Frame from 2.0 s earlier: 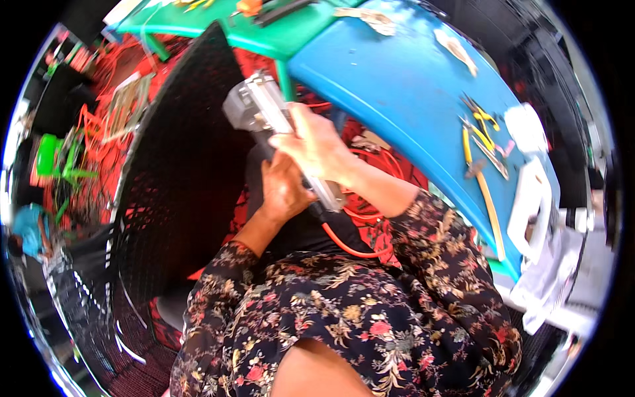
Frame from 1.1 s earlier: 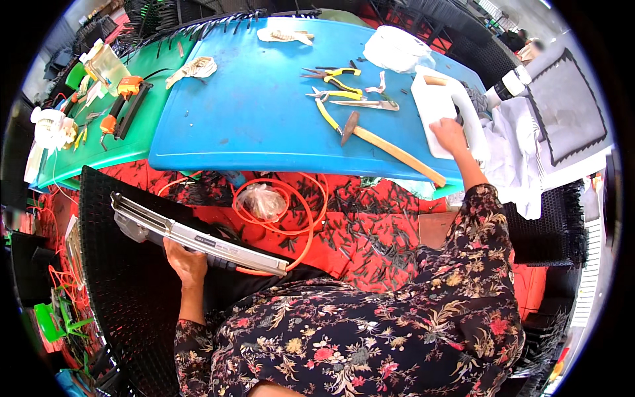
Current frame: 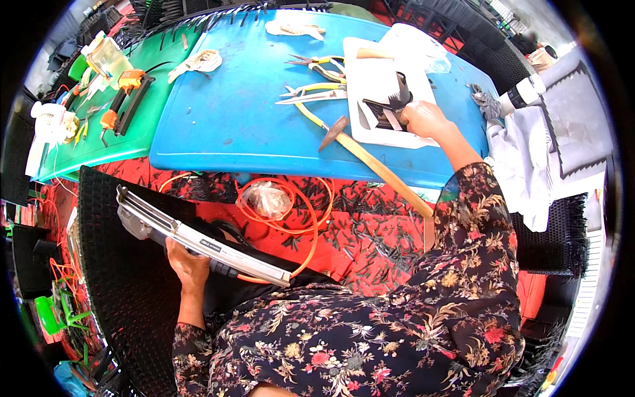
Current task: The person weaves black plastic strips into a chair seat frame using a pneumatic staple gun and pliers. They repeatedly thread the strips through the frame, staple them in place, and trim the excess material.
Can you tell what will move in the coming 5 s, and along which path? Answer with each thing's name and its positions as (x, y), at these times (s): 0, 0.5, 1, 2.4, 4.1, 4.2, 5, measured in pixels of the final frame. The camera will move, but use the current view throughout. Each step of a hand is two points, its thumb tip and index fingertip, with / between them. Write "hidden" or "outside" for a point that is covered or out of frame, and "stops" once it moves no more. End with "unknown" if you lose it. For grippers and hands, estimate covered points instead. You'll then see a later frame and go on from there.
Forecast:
gray pneumatic staple gun: (185, 236) (182, 235) (179, 224) (176, 217) (173, 254) stops
long strip of staples: (393, 119) (396, 119) (278, 96) (156, 205) hidden hidden hidden
left hand: (210, 241)/(192, 236) (209, 240)/(191, 236) (215, 237)/(195, 228) (223, 241)/(202, 221) (217, 250)/(196, 250) stops
right hand: (413, 124)/(411, 125) (419, 115)/(421, 113) (311, 93)/(310, 92) (162, 211)/(179, 201) (282, 123)/(277, 112) (318, 102)/(313, 94) (397, 105)/(395, 100)

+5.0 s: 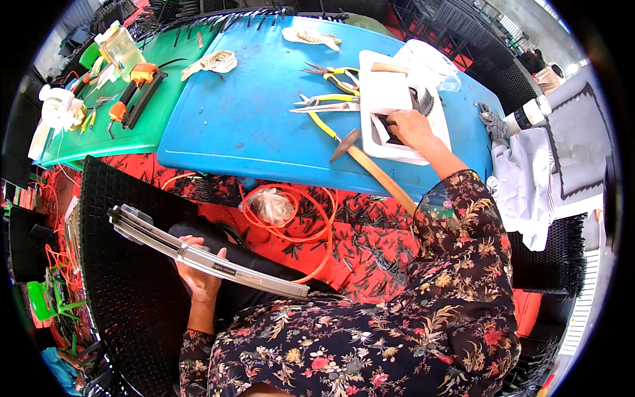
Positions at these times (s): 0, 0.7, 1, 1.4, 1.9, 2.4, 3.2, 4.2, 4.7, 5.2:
gray pneumatic staple gun: (181, 250) (180, 248) (182, 244) (180, 234) (176, 235) (176, 235) (172, 232) (177, 223) (178, 224) (185, 253)
short strip of staples: hidden (383, 118) (388, 107) (159, 201) (131, 212) (131, 211) (128, 205) (134, 204) hidden hidden
left hand: (223, 252)/(204, 252) (222, 250)/(203, 250) (226, 250)/(200, 242) (229, 246)/(208, 238) (231, 246)/(210, 241) (233, 244)/(209, 237) (232, 242)/(207, 227) (236, 243)/(211, 225) (236, 245)/(209, 228) (241, 253)/(216, 246)
right hand: (391, 127)/(389, 122) (394, 130)/(394, 126) (388, 115)/(392, 114) (168, 207)/(172, 202) (137, 217)/(143, 212) (135, 216)/(142, 207) (135, 209)/(139, 200) (137, 204)/(144, 197) (140, 196)/(145, 195) (153, 240)/(167, 256)

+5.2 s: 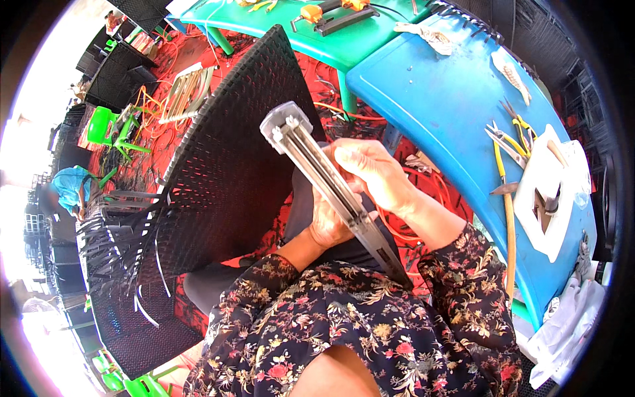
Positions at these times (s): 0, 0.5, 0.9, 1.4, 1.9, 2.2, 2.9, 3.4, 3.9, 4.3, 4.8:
gray pneumatic staple gun: (322, 177) (328, 155) (334, 152) (311, 142) (311, 143) (335, 144) (413, 87) (403, 74) stops
black woven chair frame: (233, 164) (233, 164) (233, 164) (233, 164) (233, 164) (233, 164) (233, 164) (233, 164) (199, 204) (206, 192) (208, 197)
left hand: (373, 214)/(359, 193) (368, 198)/(360, 181) (373, 195)/(367, 171) (359, 176)/(338, 161) (372, 188)/(343, 160) (373, 199)/(357, 171) (447, 143)/(419, 116) (393, 166)/(386, 142) (244, 237)/(236, 228) (165, 177)/(155, 170) (173, 183)/(177, 176)
right hand: (334, 148)/(330, 172) (375, 184)/(370, 157) (405, 283)/(419, 240) (327, 108)/(331, 99) (329, 129)/(332, 114) (357, 134)/(350, 140) (472, 129)/(466, 121) (395, 201)/(390, 184) (189, 179)/(172, 177) (201, 191)/(184, 192) (177, 174)/(163, 166)

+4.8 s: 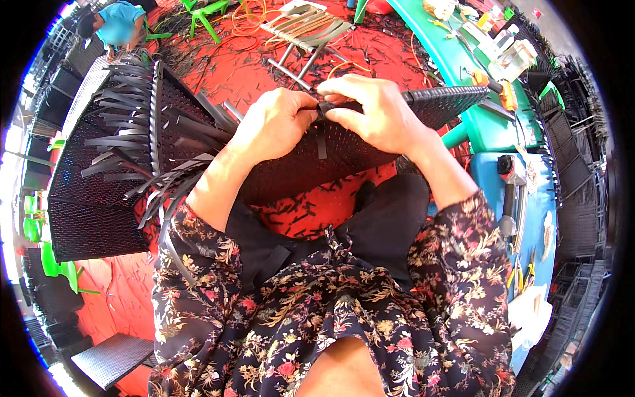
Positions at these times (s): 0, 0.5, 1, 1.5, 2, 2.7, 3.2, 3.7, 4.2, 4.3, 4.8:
black woven chair frame: (313, 149) (307, 155) (317, 161) (322, 163) (331, 159) (343, 153) (342, 147) (337, 148) (330, 149) stops
black plastic strip: (322, 114) (318, 109) (336, 117) (350, 117) (350, 78) (334, 83) (320, 94) (324, 105) (321, 97) (324, 98) (324, 107)
left hand: (314, 113)/(314, 109) (313, 112)/(306, 111) (326, 121)/(317, 114) (329, 127)/(325, 114) (329, 130)/(317, 125) (330, 134)/(316, 129) (329, 134)/(323, 119) (327, 132)/(328, 117) (309, 132)/(327, 111) (309, 131)/(327, 110) (304, 131)/(321, 111)
right hand: (335, 113)/(327, 91) (330, 117)/(324, 94) (348, 127)/(351, 110) (362, 123)/(361, 114) (354, 106)/(357, 116) (327, 73)/(332, 83) (310, 89)/(302, 75) (330, 98)/(316, 101) (323, 95)/(313, 98) (323, 101)/(316, 104) (330, 105)/(317, 96)

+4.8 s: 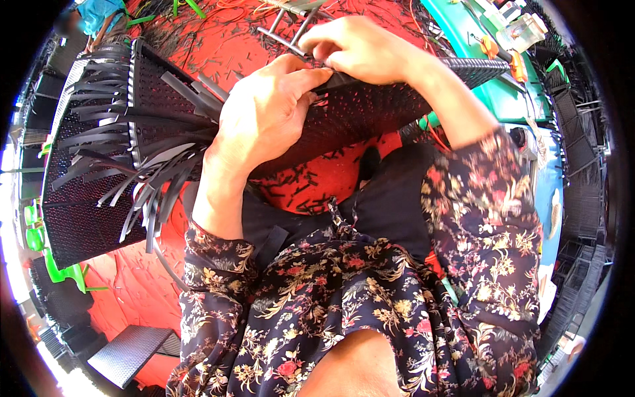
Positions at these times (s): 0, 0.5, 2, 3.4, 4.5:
gray pneumatic staple gun: (525, 194) (525, 194) (525, 194) (532, 168) (442, 129)
black woven chair frame: (327, 119) (316, 123) (332, 118) (352, 107) (329, 125)
black plastic strip: (322, 69) (328, 85) (303, 55) hidden hidden
left hand: (300, 97)/(320, 74) (305, 93)/(320, 71) (316, 89)/(311, 68) (348, 85)/(337, 78) (347, 88)/(357, 71)
right hand: (330, 67)/(314, 58) (337, 102)/(342, 94) (289, 45)/(296, 46) (517, 175)/(525, 169) (473, 185)/(459, 145)

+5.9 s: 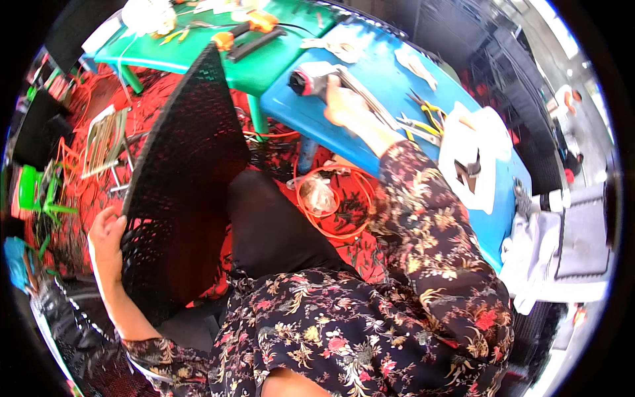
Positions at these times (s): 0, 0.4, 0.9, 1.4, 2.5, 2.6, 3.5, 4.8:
black woven chair frame: (184, 194) (178, 185) (180, 192) (149, 241) (139, 260) (143, 257) (134, 262) (185, 195)
yellow-handled cutting pliers: (427, 107) (427, 107) (431, 108) (421, 49) (114, 192) (122, 172) (138, 196) (430, 109)
black plastic strip: hidden hidden hidden (104, 230) (112, 228) (116, 226) (115, 246) hidden
left hand: (121, 218)/(115, 209) (111, 232)/(107, 218) (117, 238)/(107, 220) (115, 241)/(99, 209) (132, 236)/(113, 210) (116, 228)/(107, 213) (107, 242)/(101, 232) (116, 242)/(113, 230)
right hand: (331, 108)/(339, 83) (437, 102)/(439, 93) (430, 123)/(429, 124) (417, 55)/(415, 53) (134, 231)/(106, 200) (142, 184)/(109, 168) (149, 183)/(137, 177) (442, 110)/(441, 108)

